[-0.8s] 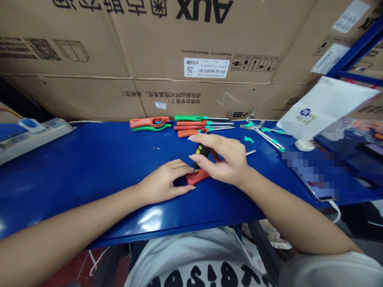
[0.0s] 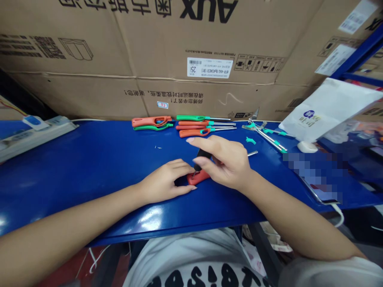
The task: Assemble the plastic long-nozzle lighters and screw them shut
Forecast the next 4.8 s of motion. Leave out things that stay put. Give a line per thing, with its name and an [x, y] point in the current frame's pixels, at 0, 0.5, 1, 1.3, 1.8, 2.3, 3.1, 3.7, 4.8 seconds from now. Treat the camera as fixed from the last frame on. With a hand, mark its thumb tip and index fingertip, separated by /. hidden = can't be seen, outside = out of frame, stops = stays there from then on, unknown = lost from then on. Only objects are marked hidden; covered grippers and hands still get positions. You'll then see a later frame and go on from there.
red long-nozzle lighter: [200, 175] [199, 176] [199, 176] [200, 175] [200, 176] [204, 173] [203, 178] [200, 176] [204, 157]
black and yellow screwdriver: [202, 157] [195, 154] [200, 156] [197, 157] [204, 157] [200, 152] [200, 156] [205, 154] [241, 141]
left hand: [195, 187]/[198, 177] [195, 188]/[198, 177] [196, 187]/[198, 178] [195, 187]/[197, 178] [195, 188]/[197, 177] [195, 187]/[197, 176] [194, 185]/[195, 180] [195, 184]/[194, 178] [187, 160]/[188, 159]
right hand: [197, 159]/[186, 145] [200, 153]/[185, 137] [195, 160]/[187, 150] [199, 160]/[184, 147] [198, 160]/[189, 147] [201, 154]/[185, 141] [194, 163]/[184, 151] [192, 162]/[189, 151] [240, 147]/[242, 142]

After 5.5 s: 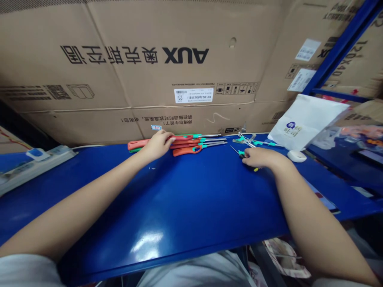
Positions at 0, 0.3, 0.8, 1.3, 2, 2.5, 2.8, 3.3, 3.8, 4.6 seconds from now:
orange lighter shell half: [138, 143] [138, 143] [138, 143] [142, 143] [152, 166] [185, 185] [183, 182] [181, 182] [181, 193] [182, 194]
orange lighter shell half: [138, 147] [138, 147] [138, 147] [142, 145] [152, 169] [185, 188] [183, 185] [182, 179] [179, 181] [181, 178]
left hand: [175, 137]/[175, 138] [180, 138]/[181, 137] [167, 138]/[173, 134] [136, 151]/[139, 144] [149, 174]/[154, 166] [182, 189]/[186, 178] [183, 189]/[186, 178] [181, 188]/[185, 177] [180, 189]/[182, 188] [172, 191]/[183, 183]
right hand: [244, 162]/[247, 163] [241, 159]/[244, 157] [243, 156]/[244, 152] [216, 156]/[216, 152] [205, 159]/[203, 155] [199, 186]/[199, 175] [199, 184]/[204, 174] [203, 178]/[209, 180] [201, 183]/[198, 182] [204, 188]/[201, 178]

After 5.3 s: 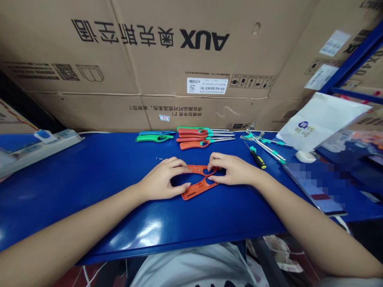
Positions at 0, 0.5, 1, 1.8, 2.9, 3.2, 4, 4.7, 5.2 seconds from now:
orange lighter shell half: [199, 189] [202, 186] [203, 183] [201, 183] [197, 181] [200, 181] [193, 180] stops
orange lighter shell half: [197, 169] [197, 167] [199, 167] [201, 167] [196, 166] [196, 166] [190, 165] stops
metal lighter nozzle with wires: hidden hidden hidden [262, 143] [231, 141] [215, 156] [215, 155] [211, 160] [212, 166]
left hand: [189, 184]/[194, 174] [186, 182]/[195, 172] [188, 181]/[195, 174] [186, 190]/[199, 177] [183, 190]/[198, 177] [188, 187]/[198, 178] [186, 177]/[188, 168] [182, 172]/[189, 166] [183, 169]/[185, 170]
right hand: [211, 179]/[210, 173] [211, 183]/[207, 170] [213, 170]/[212, 166] [263, 149]/[262, 145] [230, 145]/[229, 145] [213, 158]/[217, 158] [217, 157]/[217, 162] [214, 163]/[215, 163] [213, 170]/[215, 167]

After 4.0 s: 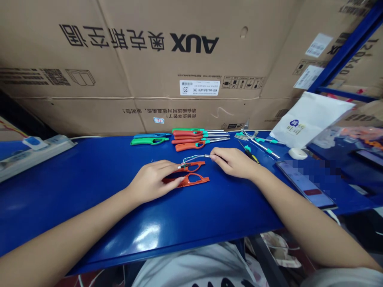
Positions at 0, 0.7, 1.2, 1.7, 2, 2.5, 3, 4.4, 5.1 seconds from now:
metal lighter nozzle with wires: [209, 156] [206, 161] [207, 167] [206, 175] [208, 178] [209, 180] [208, 176] [202, 183] [198, 184]
left hand: [181, 179]/[184, 170] [178, 174]/[184, 168] [178, 171]/[180, 172] [182, 179]/[183, 180] [183, 181]/[187, 179] [184, 181]/[188, 180] [184, 178]/[186, 179] [186, 182]/[188, 181] [187, 183]/[189, 182]
right hand: [211, 158]/[212, 162] [209, 164]/[210, 164] [209, 171]/[210, 168] [210, 173]/[210, 176] [213, 177]/[212, 180] [213, 181]/[215, 182] [212, 176]/[213, 178] [198, 189]/[198, 189] [196, 182]/[192, 178]

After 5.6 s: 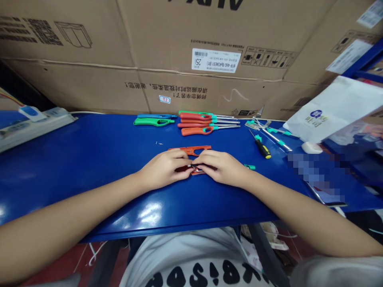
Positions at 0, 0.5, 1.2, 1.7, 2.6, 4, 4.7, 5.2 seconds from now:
metal lighter nozzle with wires: [202, 170] [201, 170] [217, 168] [212, 169] [207, 170] stops
left hand: [193, 170]/[195, 168] [193, 176]/[197, 167] [191, 178]/[201, 165] [190, 172]/[199, 168] [189, 176]/[198, 175] [189, 176]/[199, 174] [190, 175]/[200, 175] [190, 177]/[199, 179]
right hand: [200, 167]/[192, 166] [202, 168]/[193, 169] [213, 160]/[208, 162] [213, 172]/[208, 171] [209, 170]/[205, 169] [207, 168]/[206, 171] [210, 169]/[208, 172] [211, 172]/[208, 176]

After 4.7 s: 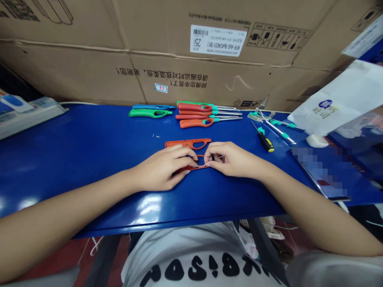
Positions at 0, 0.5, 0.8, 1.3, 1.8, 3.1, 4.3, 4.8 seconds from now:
right hand: [209, 163]/[207, 166] [211, 166]/[208, 170] [210, 165]/[206, 168] [208, 165]/[205, 167] [208, 166]/[206, 168] [201, 165]/[201, 167] [198, 170]/[203, 168] [199, 170]/[204, 169]

